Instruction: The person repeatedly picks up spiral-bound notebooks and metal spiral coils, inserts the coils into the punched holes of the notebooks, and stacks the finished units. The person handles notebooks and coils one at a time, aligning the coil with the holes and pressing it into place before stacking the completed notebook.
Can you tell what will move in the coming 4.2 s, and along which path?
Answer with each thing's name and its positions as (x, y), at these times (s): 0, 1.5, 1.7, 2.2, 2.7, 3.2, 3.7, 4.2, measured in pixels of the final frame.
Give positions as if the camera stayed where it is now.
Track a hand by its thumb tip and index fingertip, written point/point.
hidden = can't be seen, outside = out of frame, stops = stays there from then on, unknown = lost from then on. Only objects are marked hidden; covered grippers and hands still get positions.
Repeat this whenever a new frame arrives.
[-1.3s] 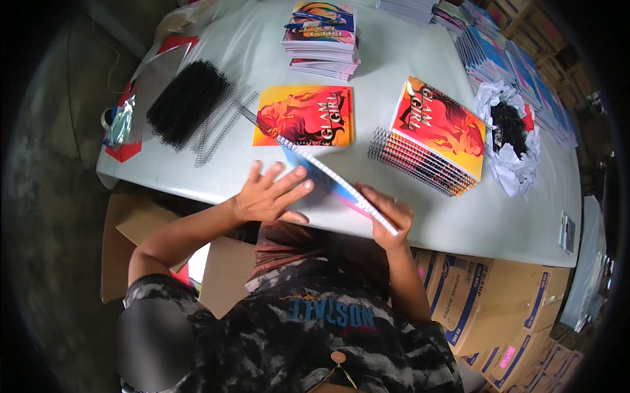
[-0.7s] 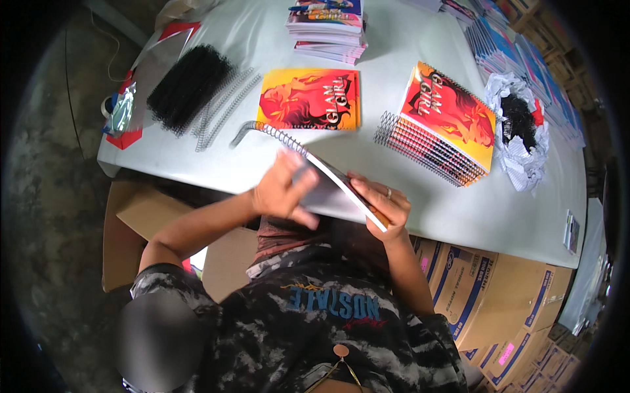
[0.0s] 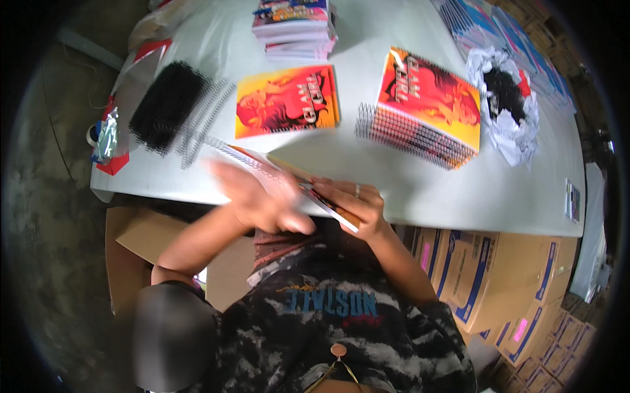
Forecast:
red and yellow Glam Girl notebook: (295, 185) (306, 203) (313, 223) (324, 203) (438, 84) (434, 93) stops
black spiral coil: (234, 152) (306, 201) (318, 161) (360, 182) (425, 117) (423, 123) (416, 122) (416, 122)
red and yellow Glam Girl notebook: (286, 100) (286, 100) (286, 100) (286, 100) (286, 100) (286, 100) (285, 102) (301, 190)
left hand: (289, 176)/(313, 182) (296, 216)/(300, 170) (301, 163)/(303, 157) (315, 172)/(316, 155) (395, 85)/(379, 71) (384, 96)/(373, 85) (288, 98)/(284, 78) (236, 178)/(282, 166)
right hand: (329, 199)/(319, 184) (292, 255)/(304, 159) (323, 170)/(322, 166) (326, 177)/(340, 167) (468, 133)/(481, 133) (464, 140)/(478, 129) (362, 186)/(382, 144) (354, 202)/(353, 193)

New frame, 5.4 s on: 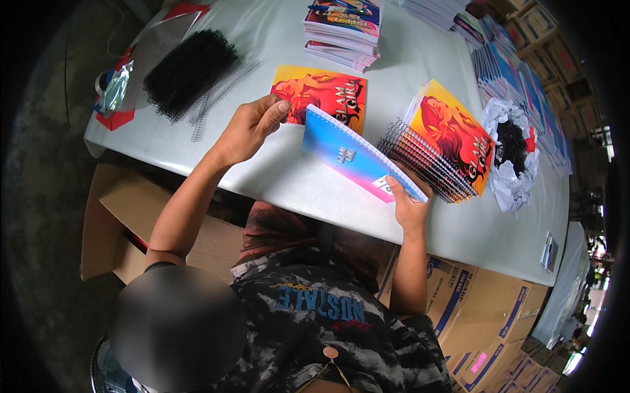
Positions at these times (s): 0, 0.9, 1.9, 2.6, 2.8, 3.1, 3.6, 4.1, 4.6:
red and yellow Glam Girl notebook: (356, 157) (357, 161) (333, 196) (315, 190) (328, 188) (320, 181) (317, 181) (323, 165) (330, 220)
black spiral coil: (279, 103) (276, 109) (268, 126) (254, 139) (281, 129) (282, 135) (297, 141) (313, 147) (363, 191)
left hand: (287, 104)/(280, 124) (295, 118)/(299, 96) (289, 202)/(275, 135) (286, 203)/(273, 140) (305, 238)/(314, 186) (316, 240)/(321, 183) (342, 231)/(351, 175) (335, 253)/(331, 194) (325, 174)/(324, 173)
right hand: (388, 178)/(391, 162) (385, 182)/(385, 165) (347, 207)/(349, 190) (335, 212)/(337, 195) (346, 205)/(344, 187) (344, 200)/(340, 185) (324, 202)/(328, 180) (325, 201)/(341, 169) (338, 181)/(344, 162)

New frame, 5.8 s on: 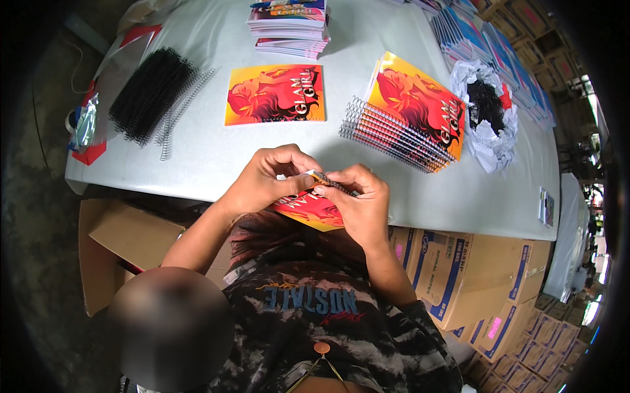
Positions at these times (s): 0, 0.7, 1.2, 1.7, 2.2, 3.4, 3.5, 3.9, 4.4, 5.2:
red and yellow Glam Girl notebook: (313, 204) (464, 83) (473, 116) (420, 103) (418, 98) stops
black spiral coil: (340, 187) (433, 121) (505, 98) (425, 73) stops
red and yellow Glam Girl notebook: (276, 94) (276, 94) (276, 94) (276, 94) (276, 94) (307, 183) (311, 168) (308, 162) (306, 167) (308, 145)
black spiral coil: hidden hidden hidden hidden hidden hidden hidden hidden (169, 111) (223, 120)
left hand: (308, 181)/(314, 175) (410, 62)/(386, 32) (474, 101)/(471, 65) (382, 81)/(369, 84) (336, 70)/(329, 67) (262, 174)/(251, 161) (266, 163)/(258, 147) (234, 138)/(236, 122) (167, 100)/(168, 102) (238, 118)/(234, 118)
right hand: (320, 187)/(327, 180) (500, 156)/(516, 149) (517, 143)/(556, 136) (452, 139)/(455, 140) (455, 148)/(464, 153) (341, 189)/(358, 176) (338, 184)/(349, 166) (342, 178)/(338, 160) (342, 182)/(338, 164) (347, 161)/(347, 143)

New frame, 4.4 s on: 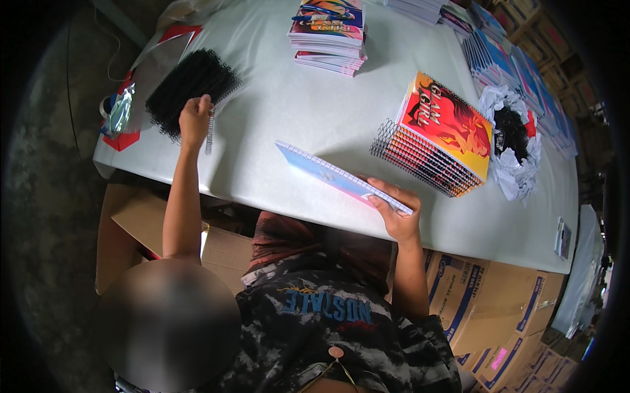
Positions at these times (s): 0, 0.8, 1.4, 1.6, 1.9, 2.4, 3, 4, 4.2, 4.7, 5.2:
red and yellow Glam Girl notebook: (340, 180) (340, 159) (316, 155) (312, 158) (312, 157) (306, 161) (304, 161) (304, 202) (307, 196) (329, 193) (320, 200)
black spiral coil: (209, 110) (263, 126) (231, 131) (225, 129) (223, 133) (208, 144) (220, 139) (222, 147) (234, 135) (269, 139) (276, 157)
left hand: (208, 99)/(208, 101) (279, 125)/(274, 126) (260, 119)/(262, 139) (254, 116)/(253, 136) (259, 133)/(262, 111) (251, 122)/(261, 129) (260, 130)/(264, 111) (281, 194)/(238, 131) (288, 230)/(274, 167) (308, 241)/(310, 188) (309, 230)/(305, 165)
right hand: (370, 198)/(369, 180) (377, 179)/(379, 161) (358, 176)/(357, 158) (354, 179)/(350, 162) (355, 177)/(351, 161) (350, 183)/(345, 167) (346, 180)/(342, 162) (332, 213)/(331, 194) (333, 215)/(331, 196) (340, 209)/(340, 190) (327, 211)/(325, 193)

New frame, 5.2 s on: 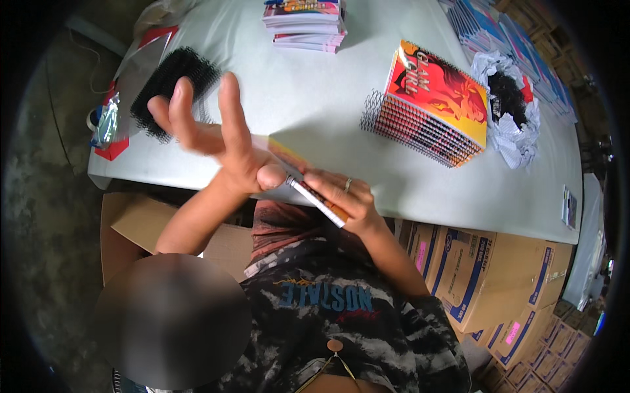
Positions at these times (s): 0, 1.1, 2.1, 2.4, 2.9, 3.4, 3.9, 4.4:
red and yellow Glam Girl notebook: (295, 179) (273, 169) (316, 133) (278, 135) (303, 136) (296, 130) (300, 198) (311, 182)
black spiral coil: (258, 143) (224, 180) (289, 117) (261, 105) (285, 111) (281, 102) (306, 143) (343, 163)
left hand: (301, 214)/(287, 147) (311, 6)/outside (291, 86)/(286, 99) (281, 133)/(244, 60) (318, 222)/(332, 173) (346, 213)/(320, 139) (275, 142)/(280, 133) (301, 143)/(303, 136)
right hand: (317, 193)/(312, 174) (259, 203)/(245, 183) (303, 146)/(301, 124) (298, 161)/(296, 140) (319, 157)/(322, 132) (310, 170)/(325, 130) (304, 152)/(306, 138) (318, 157)/(330, 150)

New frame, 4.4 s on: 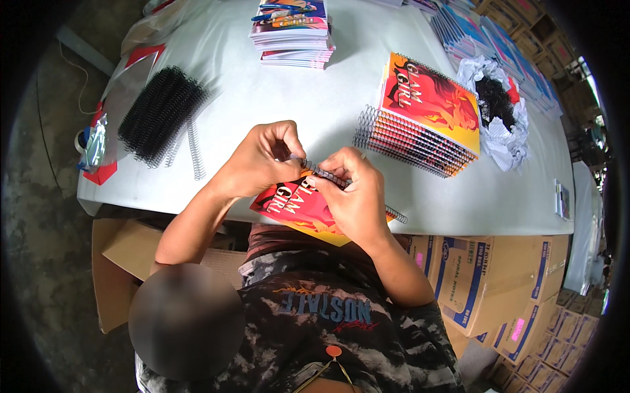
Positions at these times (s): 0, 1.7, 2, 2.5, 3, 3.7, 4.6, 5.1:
red and yellow Glam Girl notebook: (310, 204) (435, 98) stops
black spiral coil: (343, 183) (422, 125) stops
stack of unbound notebooks: (292, 37) (292, 37) (292, 37) (295, 38) (294, 44) (291, 40) (296, 69) (296, 69)
blue-handled pliers: (282, 13) (282, 13) (282, 13) (282, 13) (282, 13) (282, 13) (281, 52) (248, 39)
multicolored Glam Girl notebook: (289, 17) (289, 17) (289, 17) (289, 17) (292, 26) (289, 22) (294, 51) (276, 124)
left hand: (298, 163)/(300, 156) (239, 47)/(249, 50) (246, 47)/(259, 49) (262, 49)/(250, 56) (287, 86)/(262, 58) (281, 80)/(256, 57) (276, 70)/(268, 61) (242, 49)/(235, 47)
right hand: (316, 177)/(328, 169) outside (321, 71)/(342, 70) (314, 90)/(343, 68) (309, 87)/(343, 68) (311, 84)/(345, 60) (302, 115)/(304, 68) (349, 174)/(356, 158)

